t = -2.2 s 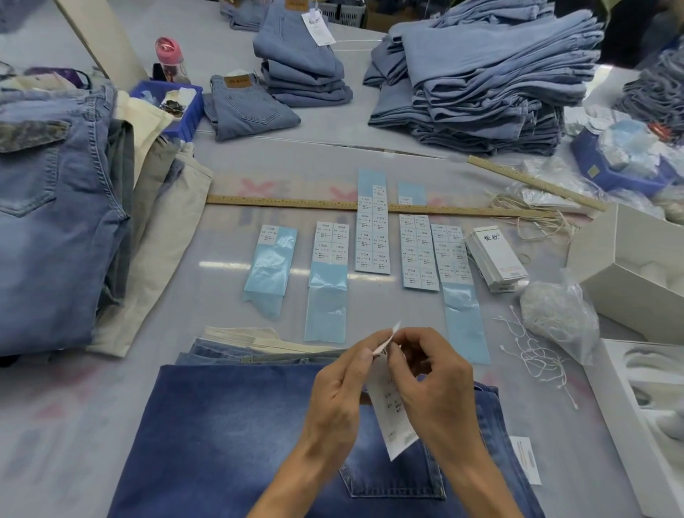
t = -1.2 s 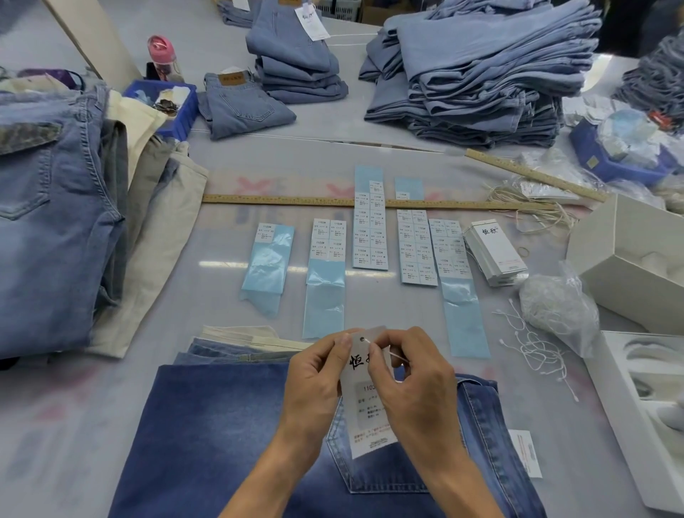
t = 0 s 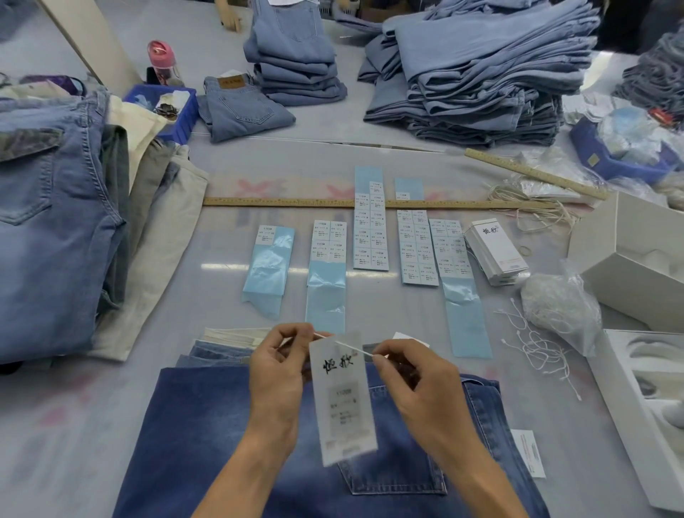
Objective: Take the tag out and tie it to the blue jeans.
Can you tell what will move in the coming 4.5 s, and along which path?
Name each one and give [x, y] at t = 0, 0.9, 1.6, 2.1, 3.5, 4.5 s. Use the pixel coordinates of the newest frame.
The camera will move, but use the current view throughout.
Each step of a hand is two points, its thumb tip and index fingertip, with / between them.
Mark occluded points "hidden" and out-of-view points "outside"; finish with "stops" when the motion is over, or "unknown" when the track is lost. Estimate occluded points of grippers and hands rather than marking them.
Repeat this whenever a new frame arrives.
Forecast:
white paper hang tag: [343, 399] [566, 452] [554, 469] [549, 476] [541, 465] [536, 461]
thin white tag string: [347, 345] [609, 382] [476, 379] [465, 374] [463, 382] [459, 385]
left hand: [310, 326]/[317, 334] [590, 354]/[579, 357] [468, 377]/[468, 361] [455, 369]/[463, 372] [460, 373]/[463, 385] [453, 382]/[460, 388]
right hand: [375, 361]/[372, 358] [677, 423]/[625, 386] [475, 384]/[470, 400] [469, 384]/[458, 377] [460, 386]/[457, 381] [460, 392]/[451, 382]

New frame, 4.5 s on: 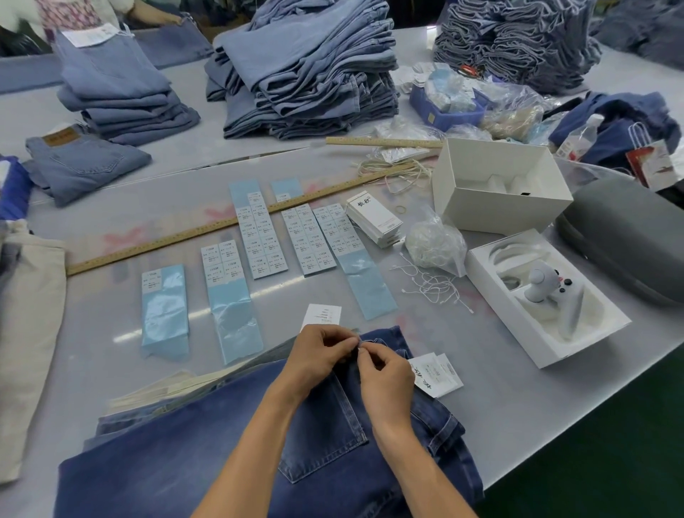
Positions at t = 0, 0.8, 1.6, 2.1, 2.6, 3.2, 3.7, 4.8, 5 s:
white paper hang tag: [431, 375] [407, 352] [380, 339] [390, 353] [356, 396] [349, 394] [347, 393] [341, 398] [340, 400]
thin white tag string: [359, 343] [364, 323] [350, 331] [349, 331] [348, 332] [355, 337] [361, 340] [361, 344] [365, 348]
left hand: [354, 343]/[360, 345] [358, 297]/[356, 293] [346, 305]/[342, 300] [343, 310]/[340, 301] [342, 302]/[323, 291] [349, 335]/[350, 326] [348, 333]/[357, 330] [352, 340]/[346, 332] [360, 346]/[353, 336]
right hand: [361, 348]/[351, 343] [407, 357]/[404, 325] [382, 351]/[382, 348] [370, 359]/[384, 330] [384, 384]/[385, 351] [363, 350]/[360, 340] [371, 349]/[366, 341] stops

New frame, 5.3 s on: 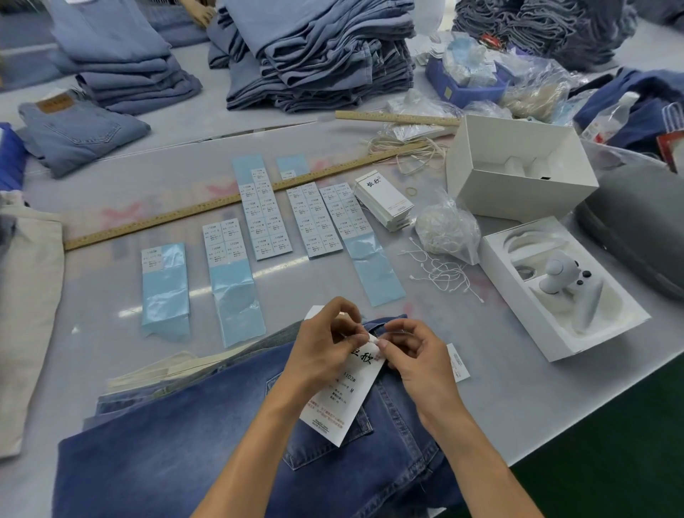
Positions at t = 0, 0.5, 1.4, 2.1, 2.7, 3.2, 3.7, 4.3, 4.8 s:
white paper hang tag: [344, 391] [342, 393] [343, 392] [344, 391] [344, 391] [344, 391] [344, 391] [337, 391] [332, 379]
left hand: [365, 336]/[358, 323] [368, 331]/[357, 321] [369, 332]/[354, 324] [368, 333]/[351, 325] [364, 336]/[361, 333] [364, 339]/[363, 337] [369, 339]/[367, 338] [374, 343]/[365, 308] [319, 316]/[322, 310]
right hand: [376, 341]/[385, 327] [378, 338]/[387, 328] [375, 337]/[385, 330] [376, 335]/[387, 329] [376, 335]/[387, 328] [375, 336]/[387, 330] [378, 337]/[389, 331] [375, 342]/[382, 331] [378, 367]/[371, 359]

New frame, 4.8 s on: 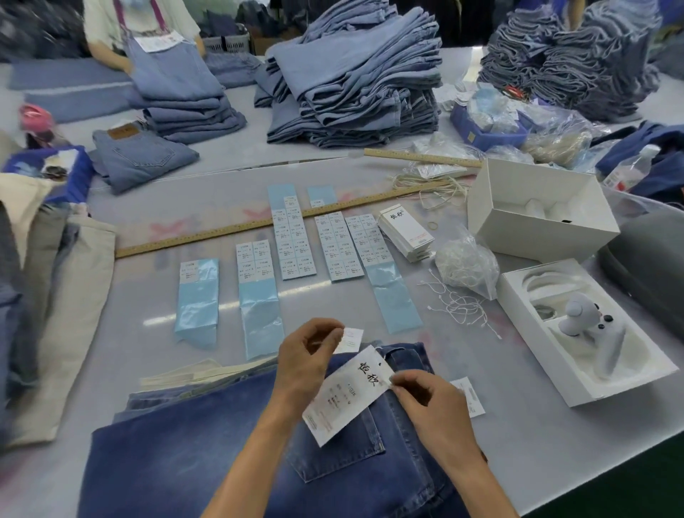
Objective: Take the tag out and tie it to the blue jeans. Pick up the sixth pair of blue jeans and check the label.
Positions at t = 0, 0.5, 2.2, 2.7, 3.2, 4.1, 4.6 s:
white paper hang tag: [348, 395] [358, 372] hidden hidden hidden hidden hidden
blue jeans with camouflage pocket flap: hidden outside hidden hidden [289, 432] [300, 451] [299, 453]
left hand: [340, 334]/[343, 329] [133, 374]/[130, 357] unknown
right hand: [393, 389]/[387, 381] [297, 404]/[279, 391] unknown

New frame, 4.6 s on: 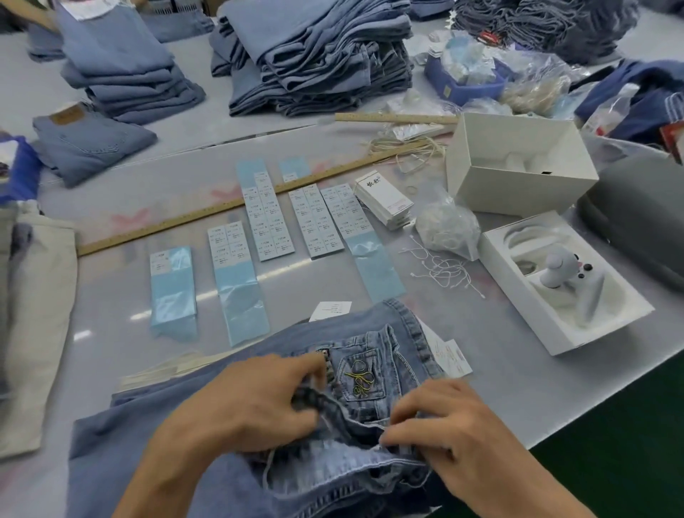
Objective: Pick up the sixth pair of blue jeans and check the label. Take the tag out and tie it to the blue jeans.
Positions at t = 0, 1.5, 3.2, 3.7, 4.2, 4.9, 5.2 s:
blue jeans with camouflage pocket flap: [289, 433] [276, 441] [262, 451] [266, 366] stops
left hand: [314, 418]/[326, 397] [328, 397]/[333, 366] [313, 316]/[311, 317] unknown
right hand: [404, 454]/[381, 445] [328, 432]/[327, 403] [356, 420]/[356, 383] unknown

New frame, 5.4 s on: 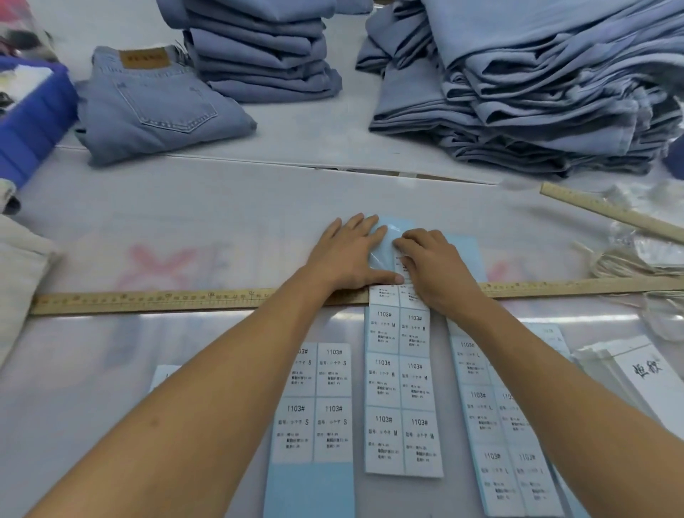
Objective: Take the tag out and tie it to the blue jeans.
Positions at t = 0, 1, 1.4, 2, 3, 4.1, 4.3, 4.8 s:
small printed size sticker: [403, 264] [425, 266] outside outside outside hidden hidden hidden
white paper hang tag: [654, 385] [654, 385] [654, 385] [632, 377] [660, 396] hidden hidden hidden
left hand: [401, 277]/[383, 221] [380, 248]/[383, 223] [378, 250]/[407, 213] outside outside unknown
right hand: [408, 258]/[400, 244] [450, 266]/[446, 262] outside outside outside unknown

